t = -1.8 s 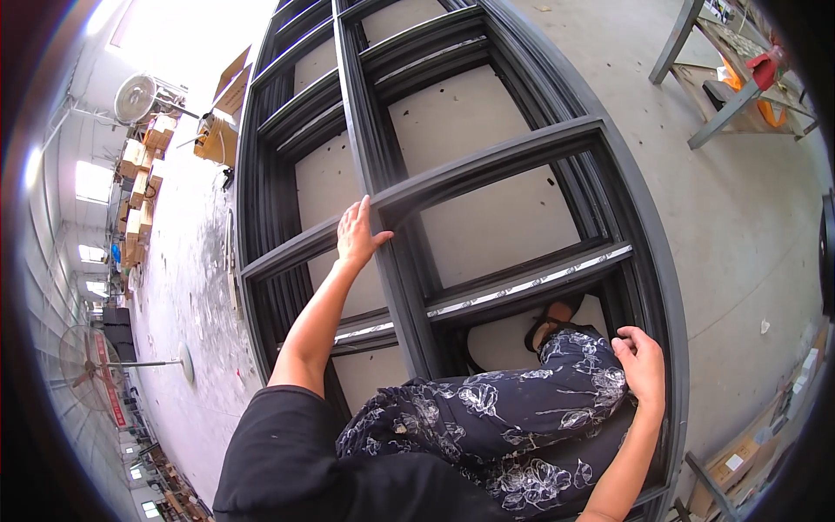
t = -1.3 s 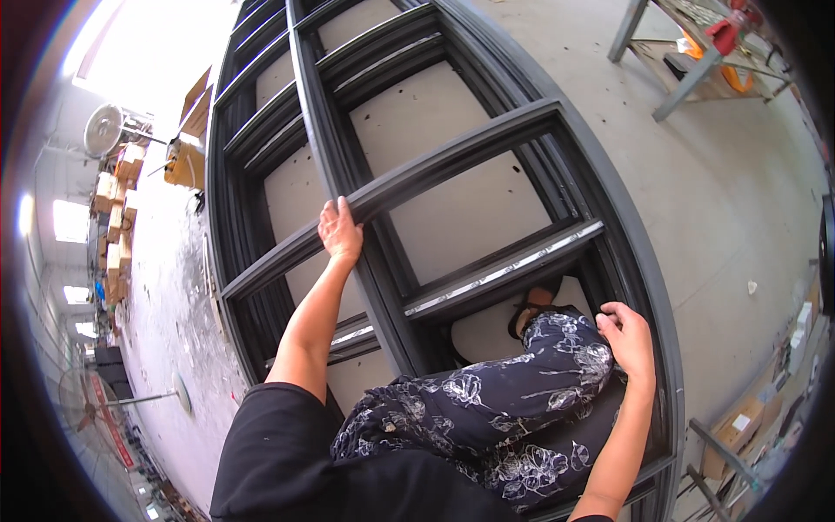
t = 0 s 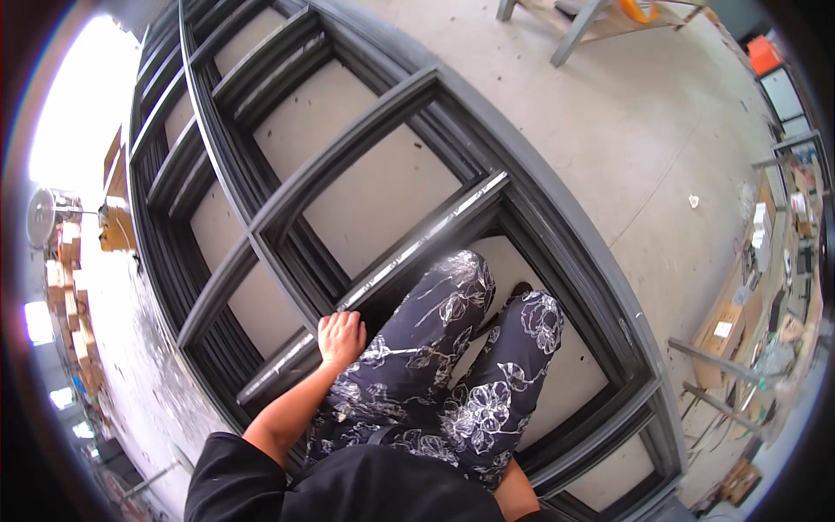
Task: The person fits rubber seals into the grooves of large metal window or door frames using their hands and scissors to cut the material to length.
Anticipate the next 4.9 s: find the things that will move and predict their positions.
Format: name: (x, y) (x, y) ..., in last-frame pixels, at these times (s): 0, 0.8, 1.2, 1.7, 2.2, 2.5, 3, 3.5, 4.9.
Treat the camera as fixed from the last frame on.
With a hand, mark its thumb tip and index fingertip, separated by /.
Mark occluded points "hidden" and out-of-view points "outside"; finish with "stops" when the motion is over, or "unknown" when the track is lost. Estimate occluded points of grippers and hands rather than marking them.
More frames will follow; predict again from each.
black rubber seal strip: (386, 330) (386, 330) (386, 330) (386, 330) (386, 330) (386, 330) (386, 330) (386, 330) (388, 378)
stool with cardboard seat: hidden hidden (705, 257) (636, 224) (656, 245) (621, 169) (546, 184) hidden hidden
left hand: (360, 324)/(354, 319) (381, 311)/(377, 304) (409, 296)/(404, 292) (403, 292)/(399, 287) (350, 277)/(341, 272) (322, 301)/(316, 304) (525, 416)/(521, 420) (547, 330)/(544, 332) (497, 390)/(493, 386)
right hand: (480, 398)/(478, 398) (572, 328)/(571, 332) (640, 304)/(642, 304) (584, 235)/(580, 226) (582, 200)/(584, 199) (546, 174)/(546, 171) (488, 182)/(486, 179) (449, 210)/(445, 207) (368, 350)/(360, 355)

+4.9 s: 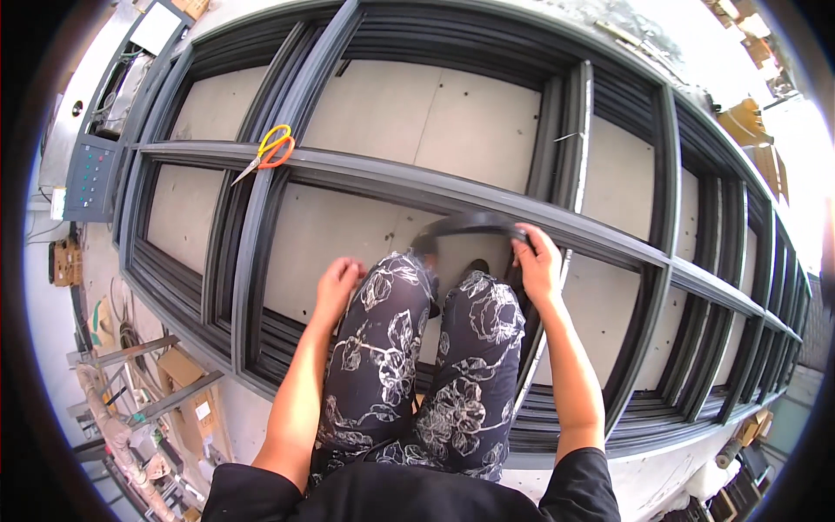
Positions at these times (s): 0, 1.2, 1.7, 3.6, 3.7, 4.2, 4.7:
black rubber seal strip: (476, 223) (589, 199) (599, 255) (606, 251) (606, 252) (607, 252) (627, 265)
left hand: (357, 270)/(362, 267) (561, 208)/(587, 185) (576, 276)/(583, 249) (616, 253)/(619, 230) stops
right hand: (514, 240)/(517, 226) (622, 224)/(611, 207) (599, 254)/(584, 247) (573, 232)/(571, 226) (573, 234)/(571, 226) (595, 249)/(583, 239) (634, 275)/(647, 270)

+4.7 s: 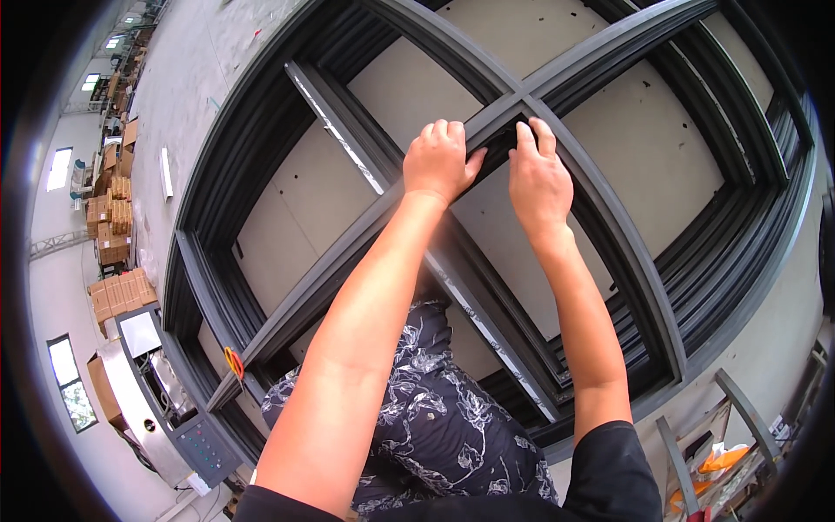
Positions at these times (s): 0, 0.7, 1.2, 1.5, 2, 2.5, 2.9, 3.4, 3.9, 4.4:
black rubber seal strip: (501, 151) (493, 161) (513, 199) (492, 167) (488, 156) (400, 244) (403, 220) (416, 216) (451, 233) (469, 246)
left hand: (479, 151)/(454, 136) (481, 151)/(456, 130) (481, 151)/(456, 130) (485, 144)/(454, 127) (468, 149)/(439, 137) (399, 296)/(376, 275) (379, 266)/(364, 249) (393, 265)/(388, 260) (414, 295)/(408, 275) (418, 297)/(412, 272)
right hand: (519, 152)/(526, 127) (504, 159)/(521, 164) (448, 196)/(446, 202) (428, 205)/(441, 209) (414, 207)/(434, 217) (415, 200)/(427, 218) (462, 180)/(464, 197) (475, 165)/(485, 182) (481, 157)/(500, 151) (502, 167)/(512, 147)

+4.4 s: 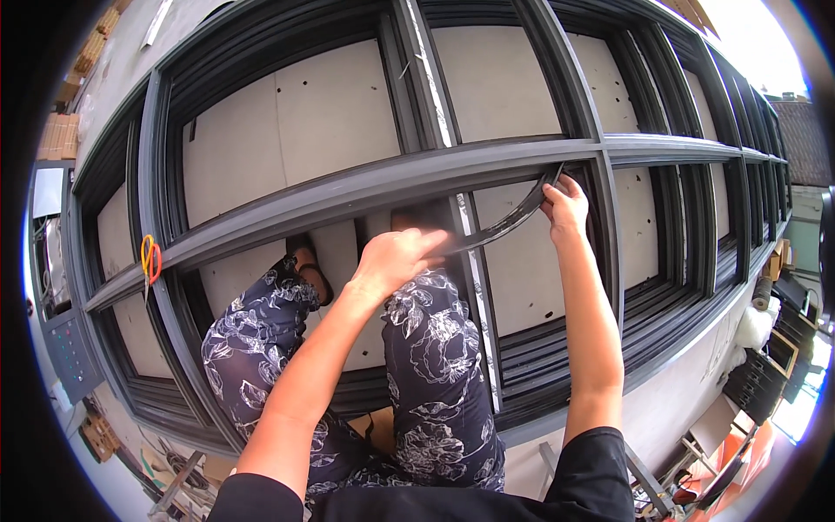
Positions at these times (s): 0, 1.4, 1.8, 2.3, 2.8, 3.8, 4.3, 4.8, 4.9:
black rubber seal strip: (496, 232) (467, 186) stops
left hand: (438, 260)/(442, 233) (425, 209)/(408, 212) (419, 199)/(405, 224) (415, 197)/(400, 216) stops
right hand: (544, 184)/(553, 173) (544, 173)/(536, 131) (544, 157)/(538, 133) (569, 164)/(568, 131) (574, 174)/(570, 133) (570, 155)/(570, 130) (584, 159)/(579, 131) (593, 151)/(586, 137) (591, 151)/(584, 139)

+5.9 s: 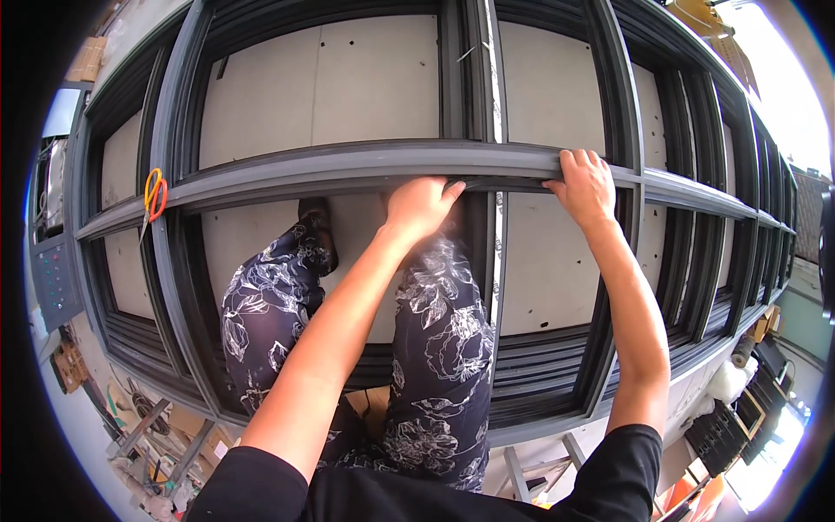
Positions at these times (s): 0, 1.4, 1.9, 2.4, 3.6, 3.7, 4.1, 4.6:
black rubber seal strip: (489, 184) (474, 183) (361, 192) (346, 187) (360, 182) (360, 179) (413, 209) (464, 245)
left hand: (460, 187)/(440, 197) (445, 205)/(434, 199) (294, 217)/(292, 202) (310, 202)/(308, 199) (331, 199)/(323, 199) (331, 201)/(321, 199) (383, 248)/(386, 207) (407, 294)/(423, 259)
right hand: (548, 184)/(564, 156) (592, 184)/(601, 164) (543, 186)/(558, 154) (481, 185)/(487, 146) (483, 176)/(483, 141) (480, 181)/(481, 139) (485, 193)/(503, 174) (512, 183)/(521, 186)

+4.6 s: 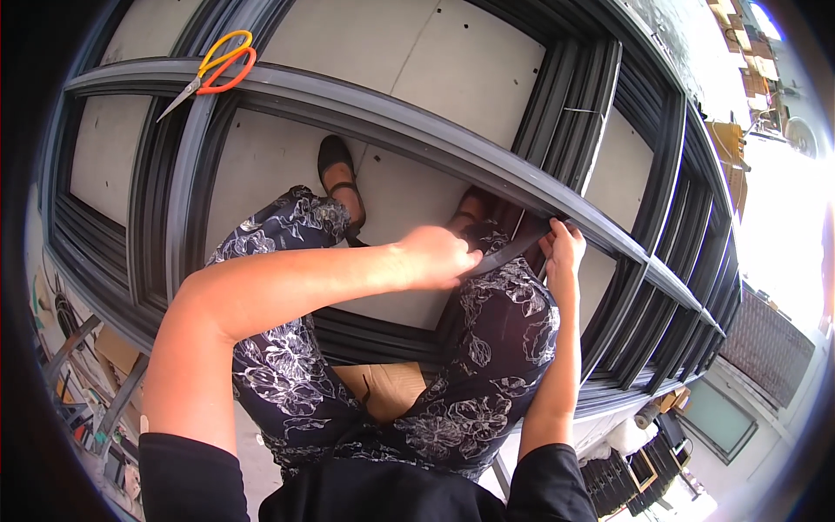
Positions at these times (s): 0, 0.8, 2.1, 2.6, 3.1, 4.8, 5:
black rubber seal strip: (505, 253) (477, 193) (468, 174) (466, 168) (462, 171) (377, 143) (376, 139)
left hand: (450, 281)/(474, 254) (442, 200)/(449, 175) (446, 182)/(423, 177) (445, 178)/(423, 176) (445, 179)/(424, 177) (314, 135)/(316, 122) (318, 134)/(315, 130)
right hand: (553, 216)/(557, 221) (554, 216)/(557, 219) (540, 198)/(565, 185) (509, 184)/(533, 165) (489, 179)/(506, 158) (572, 224)/(584, 204) (578, 227)/(591, 210)

